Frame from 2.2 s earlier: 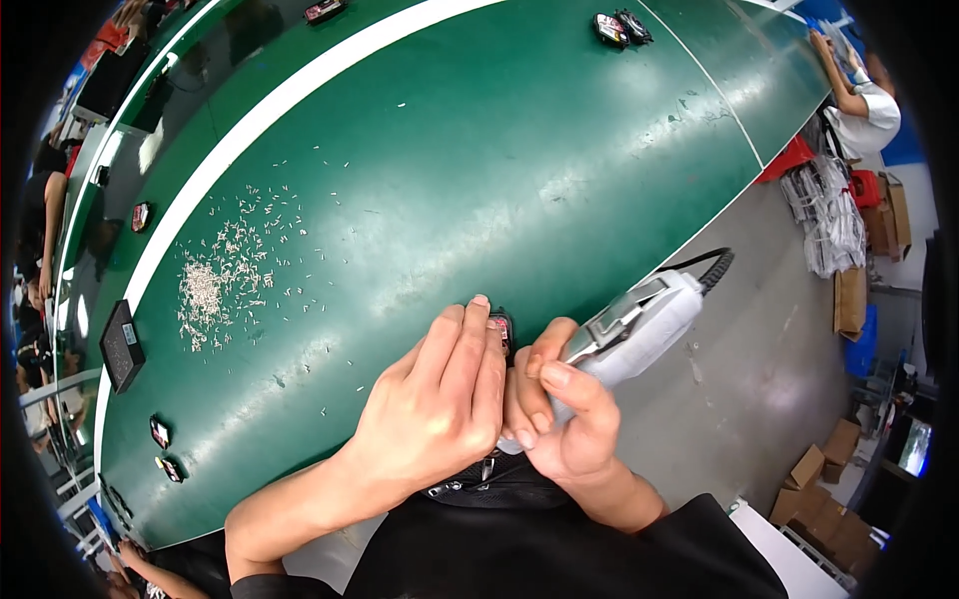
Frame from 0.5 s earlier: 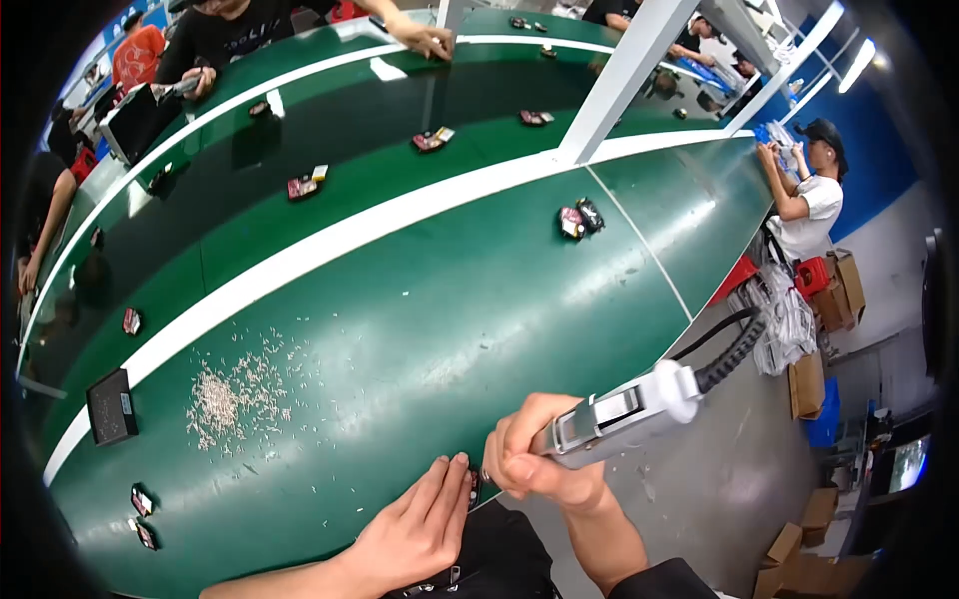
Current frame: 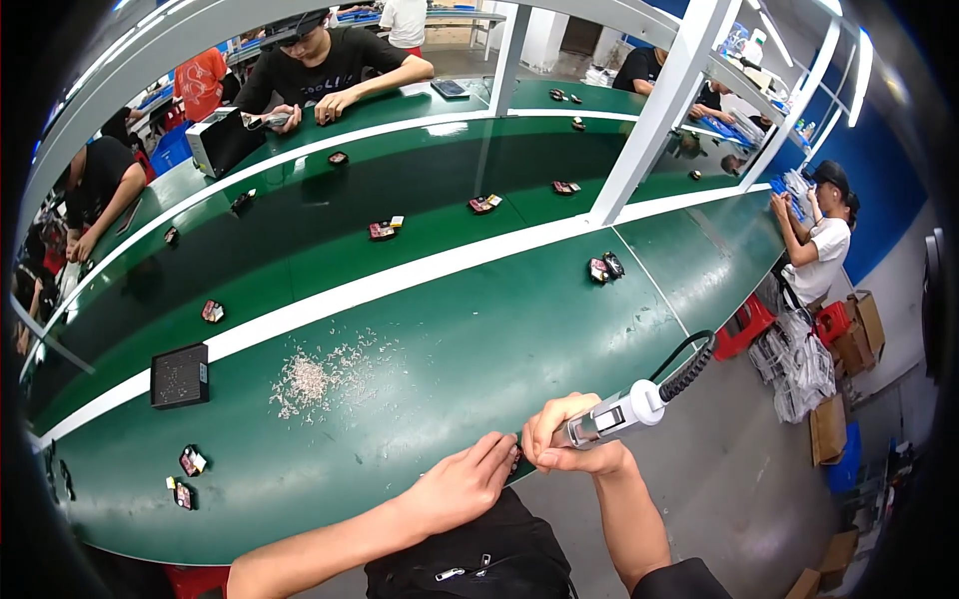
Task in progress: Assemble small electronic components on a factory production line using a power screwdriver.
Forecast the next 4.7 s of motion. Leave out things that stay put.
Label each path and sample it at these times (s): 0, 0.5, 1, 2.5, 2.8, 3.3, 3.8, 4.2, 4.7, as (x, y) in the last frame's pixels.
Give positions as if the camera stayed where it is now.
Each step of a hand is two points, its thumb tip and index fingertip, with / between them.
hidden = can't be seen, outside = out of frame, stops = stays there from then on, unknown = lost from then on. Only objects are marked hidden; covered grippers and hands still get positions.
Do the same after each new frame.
silver electric screwdriver: (602, 421) (601, 414) (596, 417) (589, 421) (592, 421) (570, 436) (553, 460) (553, 459) (540, 437)
small black and pink electronic module: (512, 455) (262, 460) (198, 471) stops
left hand: (493, 476)/(505, 448) (270, 484)/(256, 452) (268, 412)/(267, 402) (264, 420)/(264, 408) (266, 416)/(262, 415) (379, 482)/(376, 486) (426, 506)/(436, 505) (431, 503)/(441, 507) (378, 475)/(377, 456)
right hand: (536, 451)/(545, 445) (624, 393)/(615, 401) (608, 395)/(602, 403) (605, 395)/(599, 402) (606, 396)/(600, 403) (583, 417)/(574, 429) (604, 421)/(586, 430) (600, 424)/(584, 434) (575, 404)/(561, 412)

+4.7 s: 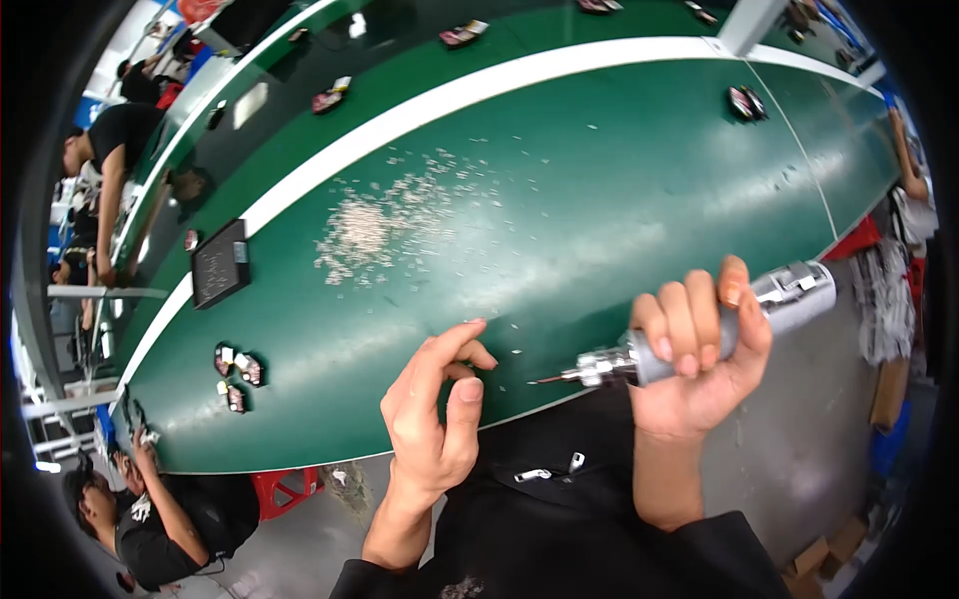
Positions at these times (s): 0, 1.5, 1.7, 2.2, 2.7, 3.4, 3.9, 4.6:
silver electric screwdriver: (704, 332) (735, 353) (742, 380) (709, 370) (726, 359) (791, 294) (805, 286) (768, 319)
small black and pink electronic module: hidden (578, 306) (636, 300) (638, 315) (646, 341) (648, 346) (649, 347) (348, 335)
left hand: (466, 365)/(468, 333) (538, 328)/(581, 272) (598, 329)/(637, 288) (620, 323)/(635, 305) (617, 364)/(636, 331) (607, 369)/(633, 335) (613, 371)/(634, 336) (353, 354)/(336, 324)
right hand: (758, 293)/(739, 302) (757, 323)/(745, 335) (751, 353)/(741, 365) (679, 360)/(673, 367) (693, 368)/(686, 374) (800, 266)/(779, 272) (726, 294)/(729, 295) (794, 316)/(785, 310)

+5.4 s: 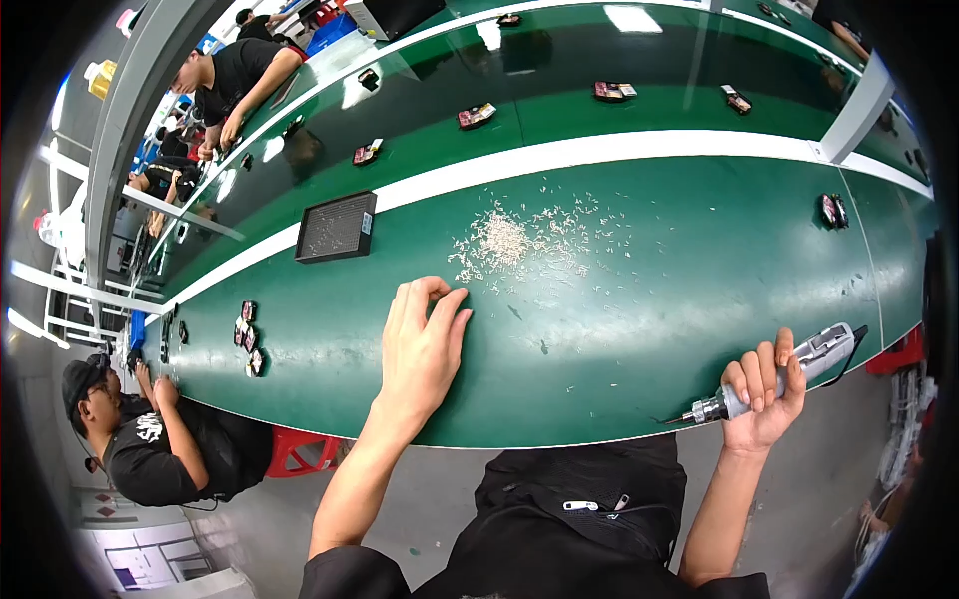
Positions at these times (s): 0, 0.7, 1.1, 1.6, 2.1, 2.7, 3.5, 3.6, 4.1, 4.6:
silver electric screwdriver: (772, 379) (777, 384) (770, 385) (767, 418) (774, 417) (788, 393) (772, 385) (766, 380) (767, 425) (753, 424)
small black and pink electronic module: hidden hidden hidden hidden hidden hidden (353, 150) (428, 181) (702, 379) (706, 385)
left hand: (461, 314)/(461, 293) (471, 310)/(464, 309) (562, 394)/(552, 394) (612, 433)/(616, 451) (628, 417)/(626, 427) (349, 210)/(356, 198) (353, 163)/(355, 137) (419, 197)/(438, 154) (668, 391)/(712, 357) (676, 398)/(704, 373)
right hand: (798, 356)/(787, 363) (801, 358)/(791, 364) (812, 359)/(798, 365) (832, 386)/(819, 394) (829, 395)/(815, 398) (823, 364)/(815, 368) (797, 362)/(790, 367) (784, 358)/(777, 363) (766, 412)/(757, 416) (726, 416)/(720, 418)

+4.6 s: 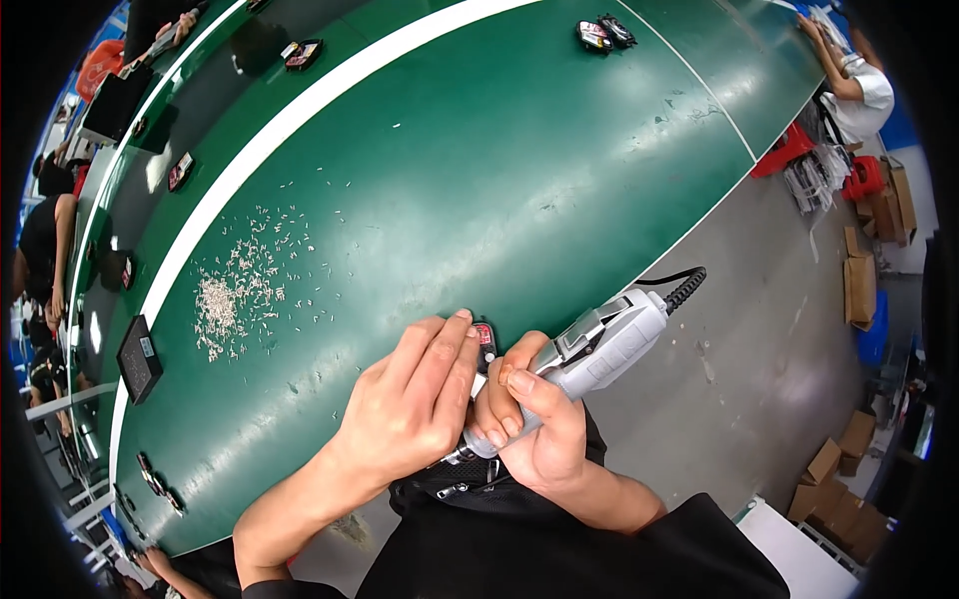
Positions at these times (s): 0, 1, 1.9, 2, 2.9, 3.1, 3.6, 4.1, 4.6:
silver electric screwdriver: (572, 364) (617, 262) (621, 327) (677, 314) (612, 283) (612, 283) (588, 300) (449, 416) (474, 433)
small black and pink electronic module: (482, 341) (502, 355) (487, 355) (437, 377) hidden hidden hidden hidden hidden
left hand: (453, 373)/(467, 333) (464, 395)/(479, 347) (461, 386)/(472, 347) (415, 404)/(419, 364) (205, 349)/(200, 345) (183, 346)/(179, 348) (197, 347)/(194, 345) (332, 451)/(335, 447) (362, 471)/(372, 463)
right hand: (520, 375)/(516, 378) (664, 220)/(622, 244) (598, 406)/(600, 351) (716, 358)/(700, 321) (631, 253)/(621, 267) (627, 254)/(615, 270) (609, 272)/(594, 287) (528, 361)/(482, 396) (581, 382)/(524, 415)

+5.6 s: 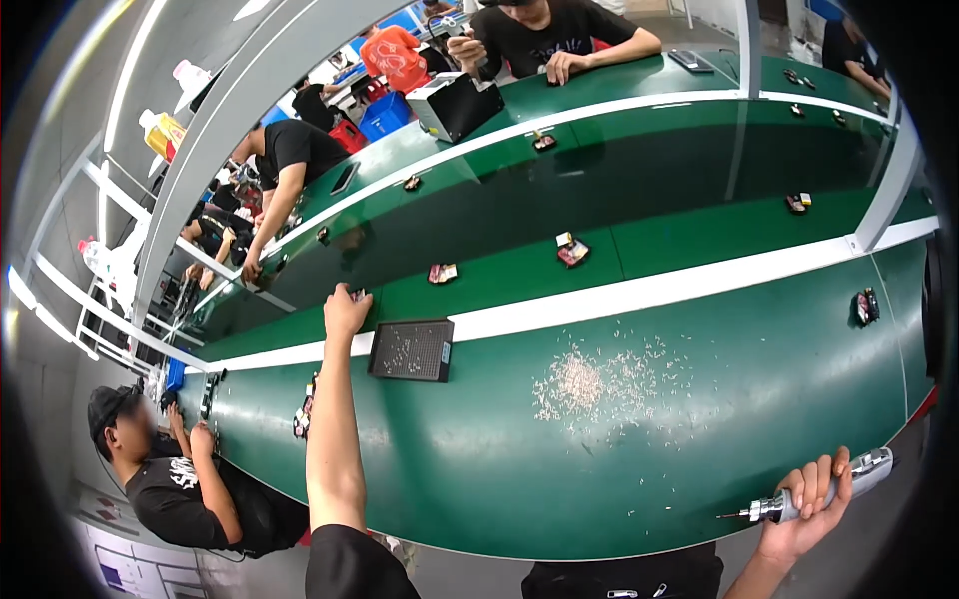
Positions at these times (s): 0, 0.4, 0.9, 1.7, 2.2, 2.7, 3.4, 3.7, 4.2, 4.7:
silver electric screwdriver: (821, 488) (822, 502) (787, 532) (824, 516) (849, 469) (850, 461) (846, 496) (840, 494) (833, 504) (828, 501)
small black and pink electronic module: (357, 297) (430, 266) (739, 489) (735, 506) (739, 508) (738, 508) (738, 508) (740, 507) (740, 507) hidden
left hand: (366, 294)/(347, 284) (416, 282)/(417, 259) (715, 497)/(744, 473) (707, 520)/(732, 493) stops
right hand: (849, 465)/(840, 473) (845, 480)/(835, 488) (783, 522)/(773, 530) (822, 511)/(811, 513) (857, 450)/(840, 456) (825, 461)/(817, 466) (852, 489)/(840, 487) (845, 489)/(832, 485) (850, 495)/(836, 493) (852, 492)/(836, 492)

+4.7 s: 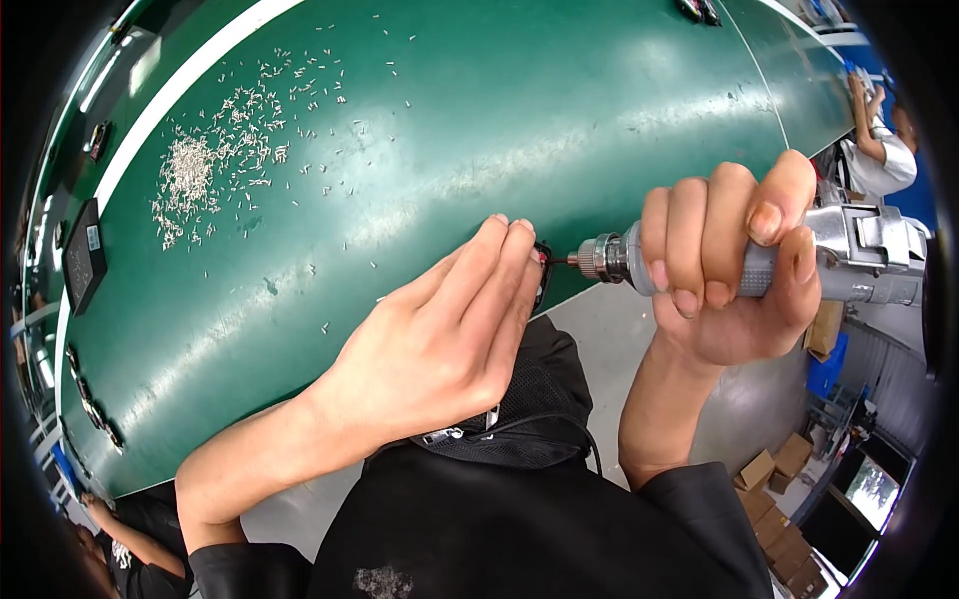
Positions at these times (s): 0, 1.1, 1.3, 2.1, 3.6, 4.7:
silver electric screwdriver: (752, 256) (809, 227) (800, 244) (696, 211) (680, 288) (679, 321)
small black and pink electronic module: hidden (537, 267) (513, 277) hidden hidden hidden
right hand: (814, 243)/(770, 236) (665, 229)/(680, 219) (801, 267)/(779, 233) (733, 177)/(719, 184) (768, 206)/(757, 232) (789, 266)/(771, 282)

